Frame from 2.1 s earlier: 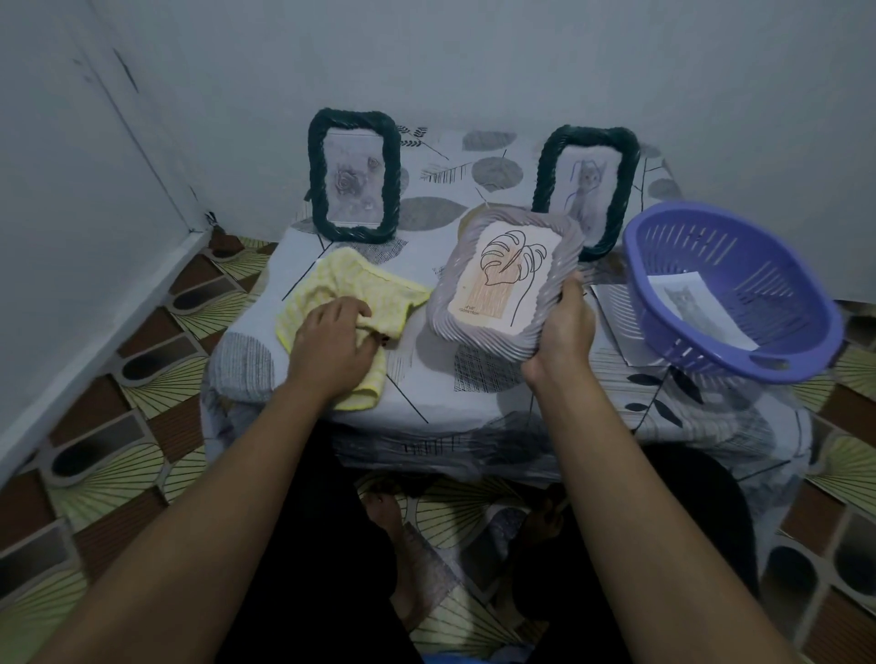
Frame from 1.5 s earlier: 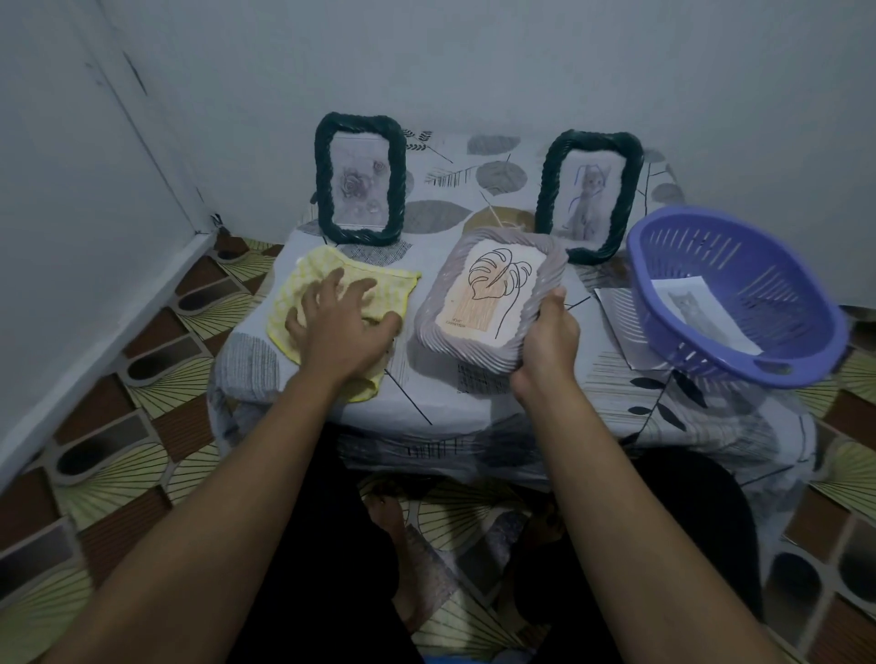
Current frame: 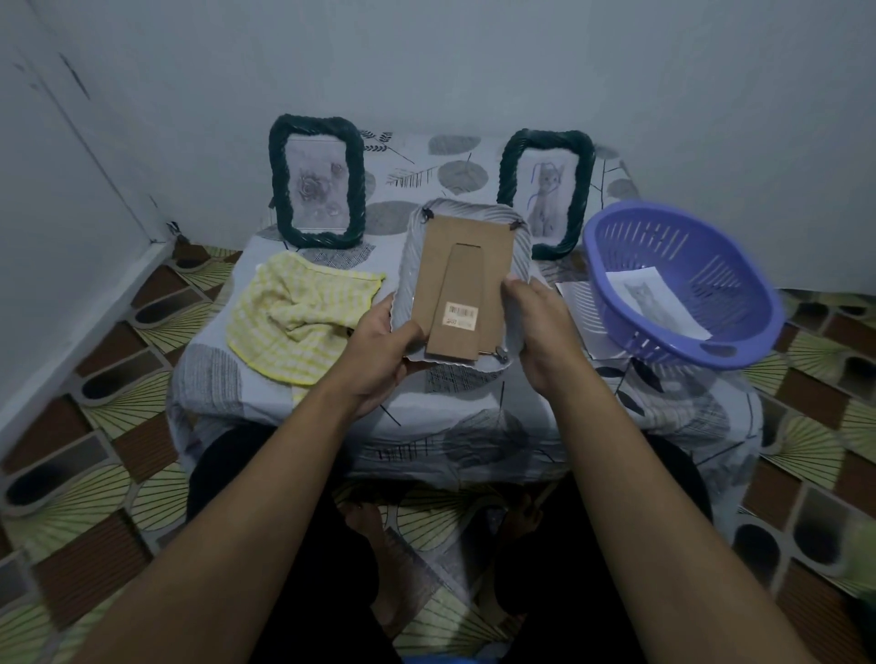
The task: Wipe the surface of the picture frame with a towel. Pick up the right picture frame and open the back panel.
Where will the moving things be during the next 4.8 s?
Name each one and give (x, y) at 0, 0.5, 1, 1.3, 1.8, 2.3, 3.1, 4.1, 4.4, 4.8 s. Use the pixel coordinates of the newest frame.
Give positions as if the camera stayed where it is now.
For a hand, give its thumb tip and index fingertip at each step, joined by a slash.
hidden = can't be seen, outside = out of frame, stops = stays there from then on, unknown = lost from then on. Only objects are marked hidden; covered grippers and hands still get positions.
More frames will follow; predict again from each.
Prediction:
gray picture frame with leaf drawing: (463, 285) (467, 292) (469, 283) (470, 283) (485, 258) (464, 258) (440, 202) (434, 182) stops
left hand: (422, 337)/(441, 300) (436, 304)/(415, 273) (466, 308)/(431, 272) (454, 287)/(436, 278) (437, 272)/(446, 278) (417, 276)/(426, 264) (407, 209)/(417, 211) (369, 163)/(415, 186) (374, 167)/(410, 183) (376, 176)/(408, 200)
right hand: (504, 282)/(493, 278) (490, 296)/(490, 278) (494, 294)/(496, 275) (498, 280)/(491, 273) (479, 284)/(453, 287) (492, 265)/(476, 256) (480, 211)/(484, 196) (459, 214)/(481, 178) (458, 219)/(481, 178) (450, 230)/(481, 203)

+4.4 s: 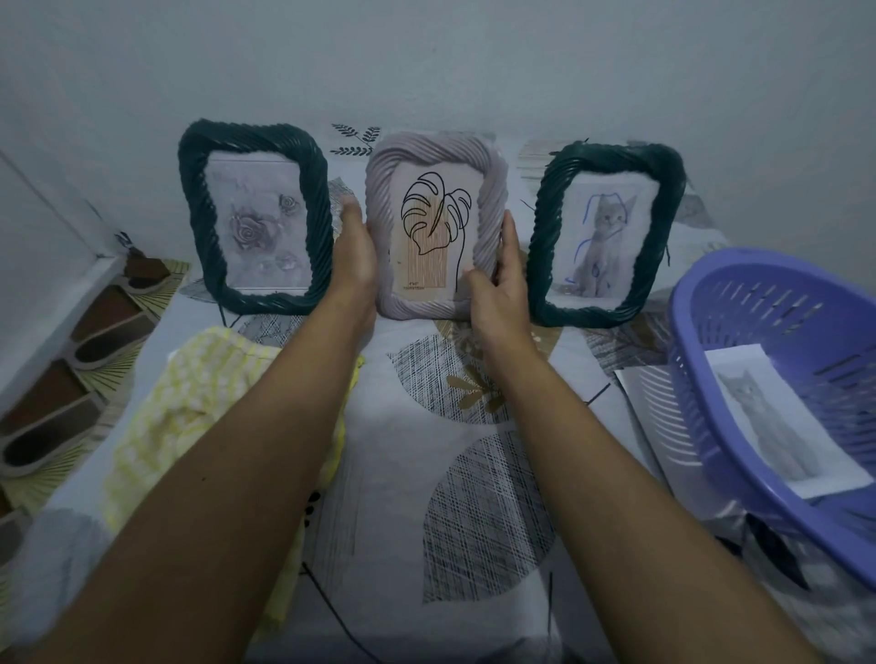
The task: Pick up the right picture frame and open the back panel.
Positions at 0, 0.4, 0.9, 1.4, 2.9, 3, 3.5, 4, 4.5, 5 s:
green picture frame: (604, 234) (604, 234) (604, 234) (600, 237) (460, 394) (460, 398) (484, 393) (492, 434) (501, 424) (503, 429)
brown cardboard back panel: hidden hidden hidden hidden hidden hidden (468, 415) (491, 459) (500, 446) (508, 451)
cat drawing paper with blue scribbles: (602, 240) (602, 240) (602, 240) (600, 242) (466, 408) (466, 412) hidden hidden hidden hidden
left hand: (345, 199)/(400, 217) (349, 214)/(397, 243) (451, 305)/(440, 276) (531, 292)/(525, 259) (397, 472)/(412, 425) (407, 486)/(418, 417) (433, 504)/(456, 446) (372, 432)/(390, 380) (393, 411)/(431, 428) (472, 434)/(423, 407)
right hand: (471, 278)/(505, 215) (460, 295)/(505, 249) (561, 331)/(568, 305) (580, 317)/(657, 291) (504, 460)/(517, 404) (498, 432)/(494, 409) (506, 389)/(516, 408) (603, 418)/(580, 446) (625, 375)/(620, 388) (547, 432)/(561, 395)

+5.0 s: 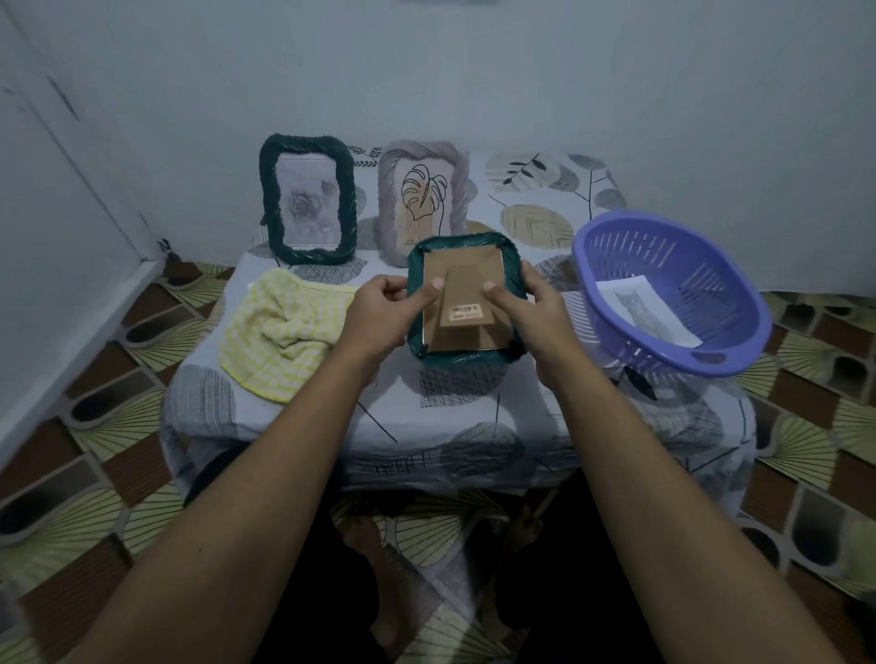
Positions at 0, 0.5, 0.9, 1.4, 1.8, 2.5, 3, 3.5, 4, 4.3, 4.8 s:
green picture frame: (465, 298) (467, 330) (466, 343) stops
brown cardboard back panel: (465, 298) (465, 330) (466, 342) stops
left hand: (444, 278)/(418, 287) (451, 341)/(414, 316) (463, 351)/(422, 334) (456, 350)/(409, 304) (434, 299)/(428, 288) (433, 287)/(434, 294) (464, 334)/(418, 301) stops
right hand: (485, 283)/(492, 264) (470, 334)/(508, 303) (477, 336)/(510, 319) (474, 337)/(491, 297) (475, 337)/(485, 302) (476, 338)/(484, 303) (474, 336)/(484, 304) (495, 299)/(509, 282) (499, 293)/(501, 293) (509, 296)/(504, 293) (495, 316)/(496, 297)

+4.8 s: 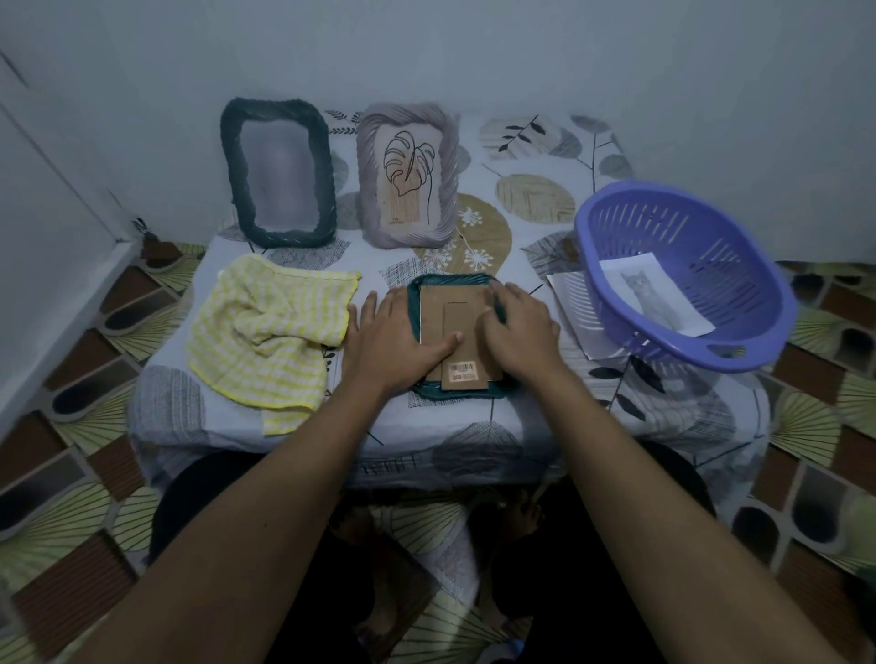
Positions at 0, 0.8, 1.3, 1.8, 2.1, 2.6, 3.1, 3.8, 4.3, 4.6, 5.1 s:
green picture frame: (458, 335) (459, 343) (458, 344) (459, 345) (458, 344) (459, 340) (463, 340) (464, 341) (463, 341) (463, 340) (497, 330)
brown cardboard back panel: (456, 334) (457, 337) (455, 338) (455, 339) (454, 338) (457, 333) (460, 335) (461, 336) (461, 336) (460, 336) (493, 326)
left hand: (459, 329)/(411, 286) (431, 377)/(430, 367) (430, 401)/(421, 377) (436, 400)/(435, 388) (442, 381)/(433, 377) (458, 339)/(403, 293) (457, 340)/(402, 293) (459, 340)/(402, 292) (458, 340)/(403, 292) (459, 340)/(409, 291) (495, 327)/(455, 292)
right hand: (488, 304)/(490, 282) (475, 341)/(475, 309) (476, 343)/(473, 314) (476, 342)/(473, 313) (476, 342)/(473, 313) (474, 343)/(472, 312) (490, 366)/(513, 338) (503, 363)/(513, 340) (507, 359)/(517, 341) (495, 349)/(504, 310) (521, 331)/(532, 308)

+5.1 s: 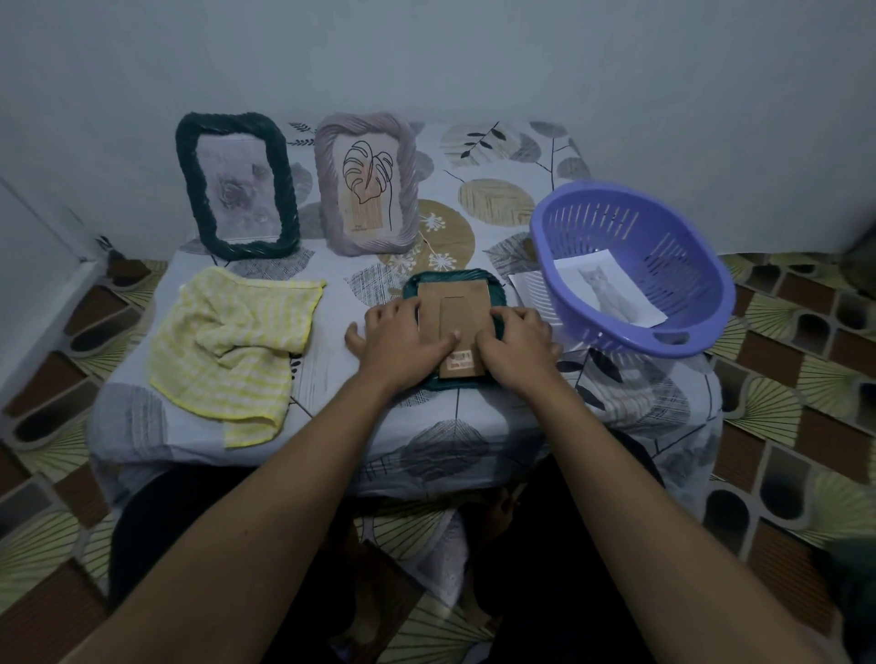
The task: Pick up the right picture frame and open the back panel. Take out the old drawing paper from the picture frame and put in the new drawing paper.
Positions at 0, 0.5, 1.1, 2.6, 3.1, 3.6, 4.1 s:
brown cardboard back panel: (456, 326) (463, 325) (464, 314) (361, 328) (359, 333) (349, 331) (349, 331)
left hand: (458, 327)/(419, 294) (447, 314)/(428, 301) (443, 309)/(434, 306) (359, 324)/(327, 295) (355, 332)/(322, 321) (401, 320)/(413, 307) (461, 319)/(431, 279)
right hand: (483, 330)/(494, 307) (495, 326)/(498, 307) (489, 305)/(494, 287) (395, 331)/(398, 299) (378, 346)/(391, 309) (442, 320)/(428, 303) (483, 328)/(490, 309)

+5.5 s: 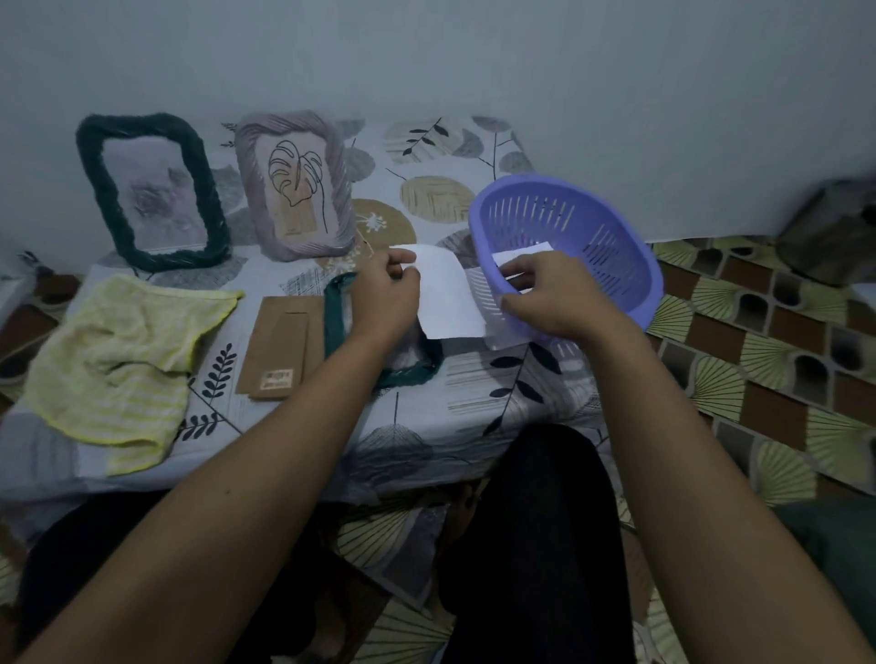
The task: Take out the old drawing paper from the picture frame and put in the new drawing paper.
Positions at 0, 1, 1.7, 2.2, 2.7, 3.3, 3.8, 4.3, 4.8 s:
cat drawing paper with blue scribbles: (442, 292) (490, 309) (479, 317) stops
gray cat drawing paper: (520, 260) (520, 260) (525, 265) (517, 265) (485, 224) (324, 267) (369, 294) (374, 327) (370, 327)
left hand: (407, 270)/(415, 256) (445, 266)/(448, 267) (480, 269)/(473, 275) (482, 269)/(473, 273) (449, 259)/(444, 267) (338, 318)/(344, 307) (346, 311)/(344, 304) (354, 329)/(339, 321) (346, 334)/(337, 331)
right hand: (507, 298)/(498, 277) (495, 276)/(487, 281) (532, 300)/(536, 291) (534, 284)/(543, 272) (509, 246)/(511, 247) (372, 286)/(380, 285) (403, 305)/(424, 299) (409, 333)/(416, 313) (403, 329)/(424, 300)

